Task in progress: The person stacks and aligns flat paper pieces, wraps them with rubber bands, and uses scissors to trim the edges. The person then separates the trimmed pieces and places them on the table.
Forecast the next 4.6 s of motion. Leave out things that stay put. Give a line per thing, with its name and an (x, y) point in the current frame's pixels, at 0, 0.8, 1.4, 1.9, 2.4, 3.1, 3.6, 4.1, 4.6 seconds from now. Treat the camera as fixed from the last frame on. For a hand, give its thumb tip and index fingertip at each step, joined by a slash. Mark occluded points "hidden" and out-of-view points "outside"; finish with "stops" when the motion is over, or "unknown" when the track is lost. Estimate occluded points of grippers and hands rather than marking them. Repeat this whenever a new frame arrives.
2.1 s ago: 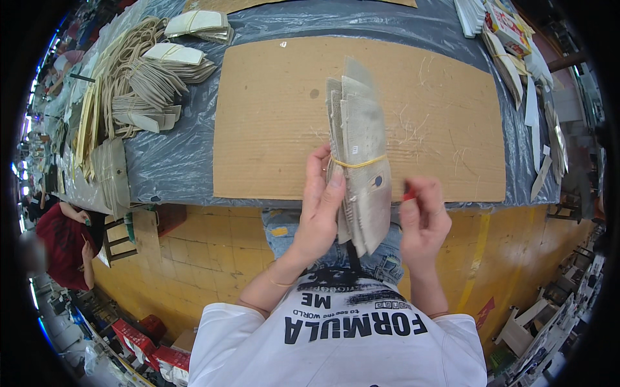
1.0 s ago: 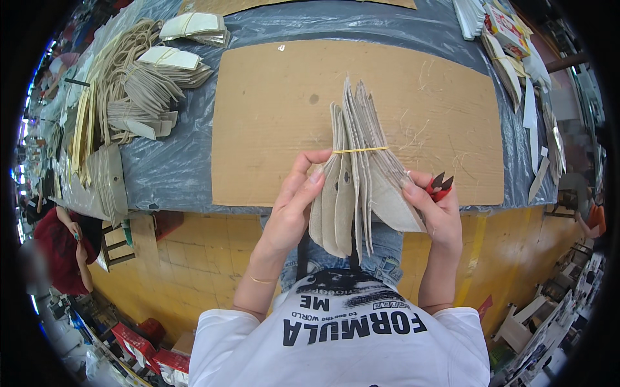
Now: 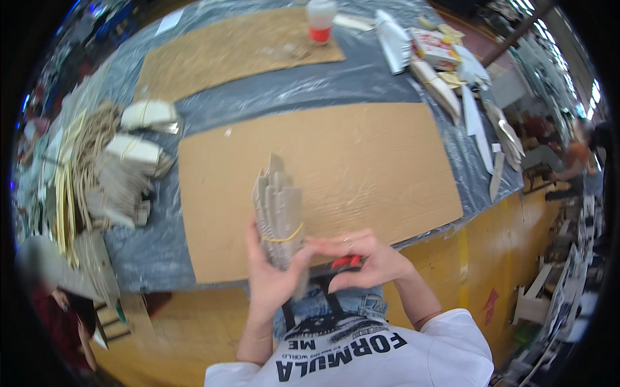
red thread snips: (348, 263) (463, 106) (370, 233) (380, 245) (382, 226) (356, 240) (359, 231) (359, 211) (359, 213)
rubber-banded bundle of gold pieces: (281, 227) (219, 163) stops
rubber-banded bundle of gold pieces: (436, 87) (436, 89) (305, 229) (322, 233) (314, 244) (314, 242) (311, 238) (316, 233) (298, 208)
left hand: (306, 248)/(263, 210) (294, 226)/(274, 190) (311, 243)/(305, 211) (322, 252)/(302, 208) (291, 249)/(288, 214) (286, 244)/(290, 211) (284, 242)/(290, 210) (293, 238)/(288, 204) (276, 227)/(275, 190)
right hand: (329, 278)/(314, 237) (443, 101)/(445, 105) (345, 223)/(343, 206) (339, 258)/(344, 206) (352, 239)/(335, 234) (333, 256)/(329, 211) (332, 251)/(322, 214) (343, 237)/(321, 207) (332, 241)/(323, 197)

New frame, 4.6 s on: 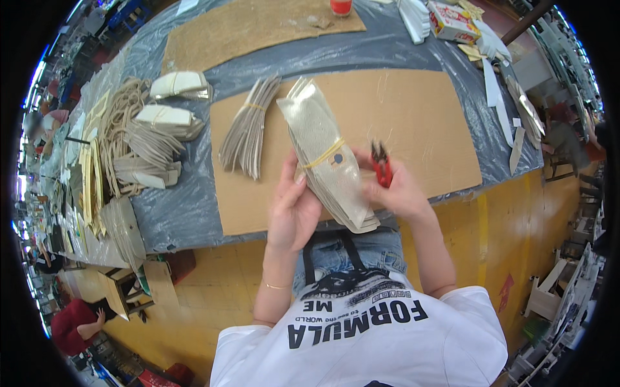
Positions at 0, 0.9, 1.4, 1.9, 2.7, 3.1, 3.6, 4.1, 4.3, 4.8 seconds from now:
red thread snips: (382, 165) (489, 144) (497, 151) (543, 124) hidden hidden (473, 118) (359, 165) (353, 167) (327, 57)
rubber-banded bundle of gold pieces: (248, 123) (248, 123) (248, 123) (248, 123) (242, 124) (230, 108) (242, 52) (240, 61) stops
rubber-banded bundle of gold pieces: (325, 155) (495, 118) stops
loose stack of gold and white pieces: (524, 108) (524, 108) (524, 108) (524, 108) (518, 113) (542, 100) (432, 98) (303, 165) (297, 159) (299, 165)
flat gold piece with keyhole: hidden hidden hidden hidden (511, 113) (536, 105) (445, 127) (329, 194) (314, 173) (317, 186)
left hand: (303, 176)/(302, 144) (315, 196)/(315, 184) (325, 199)/(325, 190) (305, 196)/(306, 188) (242, 161)/(215, 126) (229, 145)/(209, 124) (252, 78)/(224, 61) (324, 215)/(328, 160) (311, 185)/(314, 162) (312, 194)/(316, 171)
right hand: (356, 189)/(347, 152) (482, 134)/(494, 138) (490, 143)/(499, 149) (533, 121)/(542, 119) (516, 123)/(522, 126) (539, 117)/(539, 112) (461, 142)/(455, 122) (344, 197)/(337, 177) (330, 186)/(333, 174) (319, 81)/(304, 49)

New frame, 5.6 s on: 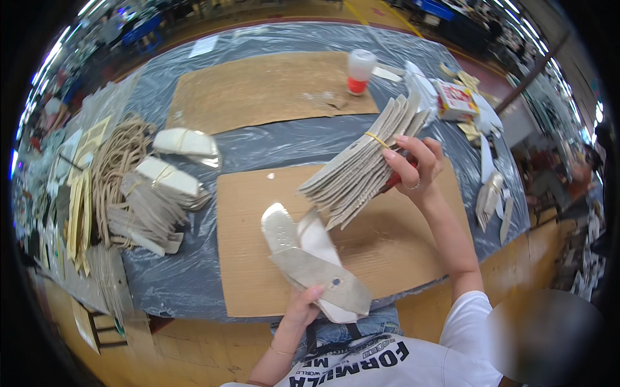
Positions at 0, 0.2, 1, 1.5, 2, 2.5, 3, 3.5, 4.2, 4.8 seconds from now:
red thread snips: (393, 180) (440, 197) (462, 150) (367, 278) (396, 280) (389, 246) (440, 195) (423, 216) (433, 202) (390, 197)
rubber-banded bundle of gold pieces: (368, 160) (424, 174) (476, 141) (472, 150) stops
loose stack of gold and white pieces: (308, 253) (300, 254) (291, 260) (307, 235) (314, 253) (321, 260) (288, 245) (299, 186) (288, 249) (331, 277)
flat gold piece with keyhole: (322, 279) (313, 278) (296, 269) (326, 255) (340, 266) (343, 260) (405, 197) (385, 232) (400, 217) (368, 217)
flat gold piece with keyhole: hidden hidden hidden hidden hidden hidden (302, 243) (314, 207) (330, 239) (376, 250)
left hand: (320, 288)/(324, 260) (310, 287)/(315, 258) (283, 274)/(289, 246) (309, 274)/(313, 252) (333, 285)/(326, 255) (345, 285)/(333, 249) (301, 263)/(292, 237) (284, 206)/(278, 163) (299, 272)/(279, 249) (326, 293)/(326, 303)
right hand: (381, 151)/(381, 152) (428, 167)/(441, 164) (453, 151)/(476, 154) (352, 298)/(357, 248) (356, 296)/(366, 249) (355, 255)/(368, 250) (418, 193)/(419, 197) (400, 217)/(399, 221) (414, 203)/(414, 206) (380, 203)/(381, 199)

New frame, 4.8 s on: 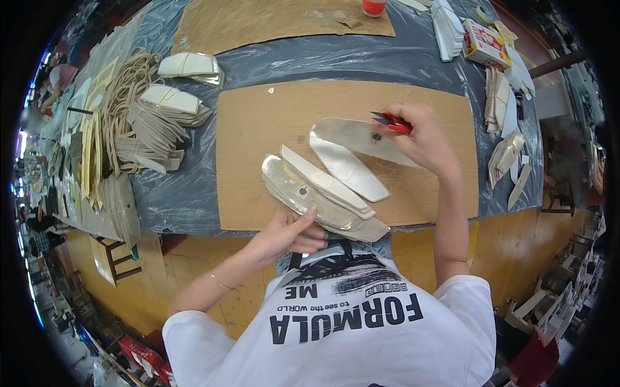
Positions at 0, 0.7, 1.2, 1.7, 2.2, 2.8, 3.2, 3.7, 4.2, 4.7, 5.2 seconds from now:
red thread snips: (393, 123) (414, 140) (388, 173) (413, 150) (411, 179) (418, 176) (413, 177) (416, 180) (403, 181) (425, 167) (399, 186)
loose stack of gold and white pieces: (322, 196) (325, 208) (325, 208) (325, 208) (325, 208) (325, 208) (325, 208) (325, 208) (325, 208) (325, 208) (321, 210)
flat gold piece with keyhole: (366, 139) (348, 146) (362, 158) (336, 112) (322, 112) stops
flat gold piece with keyhole: (349, 167) (349, 167) (349, 167) (349, 167) (355, 173) (353, 177) (361, 157) (376, 150) (389, 169) (352, 127) (322, 109)
left hand: (316, 213)/(317, 224) (339, 167)/(348, 154) (339, 176)/(349, 151) (319, 113)/(320, 95) (338, 178)/(356, 155) (336, 178)/(346, 155) (349, 162)/(342, 146) (369, 129)/(363, 144) (380, 150)/(373, 157) (346, 116)/(340, 115) (325, 201)/(327, 179)
right hand: (381, 127)/(384, 123) (402, 154)/(407, 119) (384, 183)/(379, 160) (408, 160)/(412, 142) (402, 179)/(406, 164) (408, 176)/(413, 160) (403, 175)/(408, 160) (405, 186)/(419, 164) (390, 190)/(402, 169) (417, 175)/(426, 159) (389, 189)/(393, 172)

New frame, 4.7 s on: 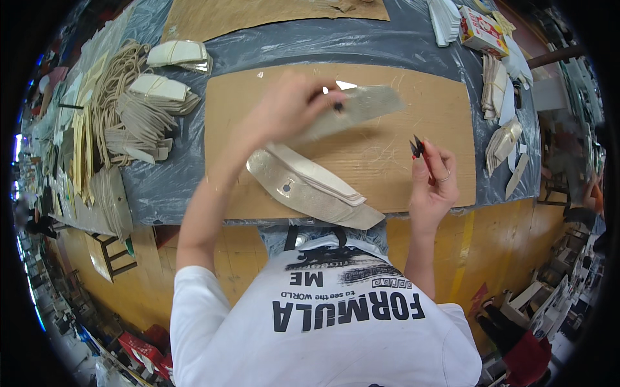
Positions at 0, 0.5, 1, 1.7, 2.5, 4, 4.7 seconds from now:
red thread snips: (420, 151) (394, 172) (348, 235) (360, 189) (373, 166) (351, 182) (384, 171)
loose stack of gold and white pieces: (312, 190) (317, 196) (307, 190) (312, 160) (325, 174) (321, 166) (328, 170)
flat gold piece with keyhole: (344, 109) (317, 93) stops
flat gold piece with keyhole: hidden hidden hidden (295, 165) (321, 169) stops
left hand: (338, 98)/(331, 98) (316, 187)/(319, 165) (323, 136)/(320, 135) (272, 165)/(291, 153) (327, 185)/(309, 158) (323, 174)/(325, 177) (305, 176)/(287, 160)
right hand: (412, 160)/(421, 143) (383, 175)/(388, 157) (332, 246)/(344, 201) (340, 202)/(358, 168) (367, 177)/(372, 151) (351, 194)/(347, 169) (356, 175)/(369, 157)

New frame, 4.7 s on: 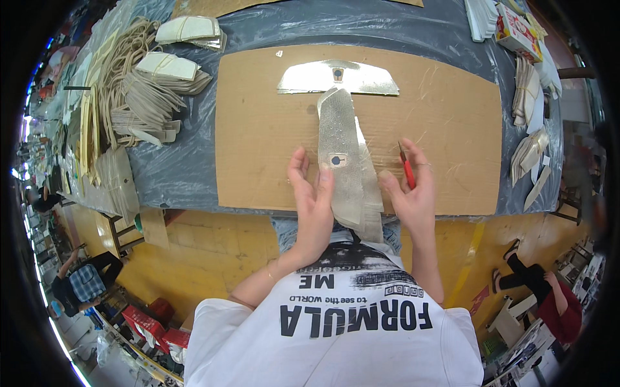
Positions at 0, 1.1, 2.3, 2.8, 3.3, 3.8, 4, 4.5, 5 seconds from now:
red thread snips: (408, 169) (432, 188) (357, 204) (354, 203) (411, 185) (412, 179) (426, 177) (436, 171) (434, 168)
loose stack of gold and white pieces: (349, 164) (356, 158) (364, 154) (354, 154) (364, 152) (362, 147) (361, 147) (358, 153) (354, 152)
flat gold piece with keyhole: (340, 160) (375, 157) (378, 151) (349, 44) (344, 69) stops
left hand: (323, 168)/(304, 148) (351, 187)/(359, 165) (346, 168)/(344, 160) (312, 70)/(319, 57) (359, 184)/(370, 166) (361, 181)/(360, 175) (365, 183)/(362, 175) (375, 180)/(374, 174) (370, 170)/(369, 167)
right hand: (378, 172)/(393, 152) (403, 192)/(415, 164) (357, 201)/(354, 174) (356, 203)/(353, 173) (397, 181)/(411, 162) (403, 175)/(411, 158) (414, 169)/(424, 155) (422, 161)/(431, 150) (420, 161)/(432, 150)

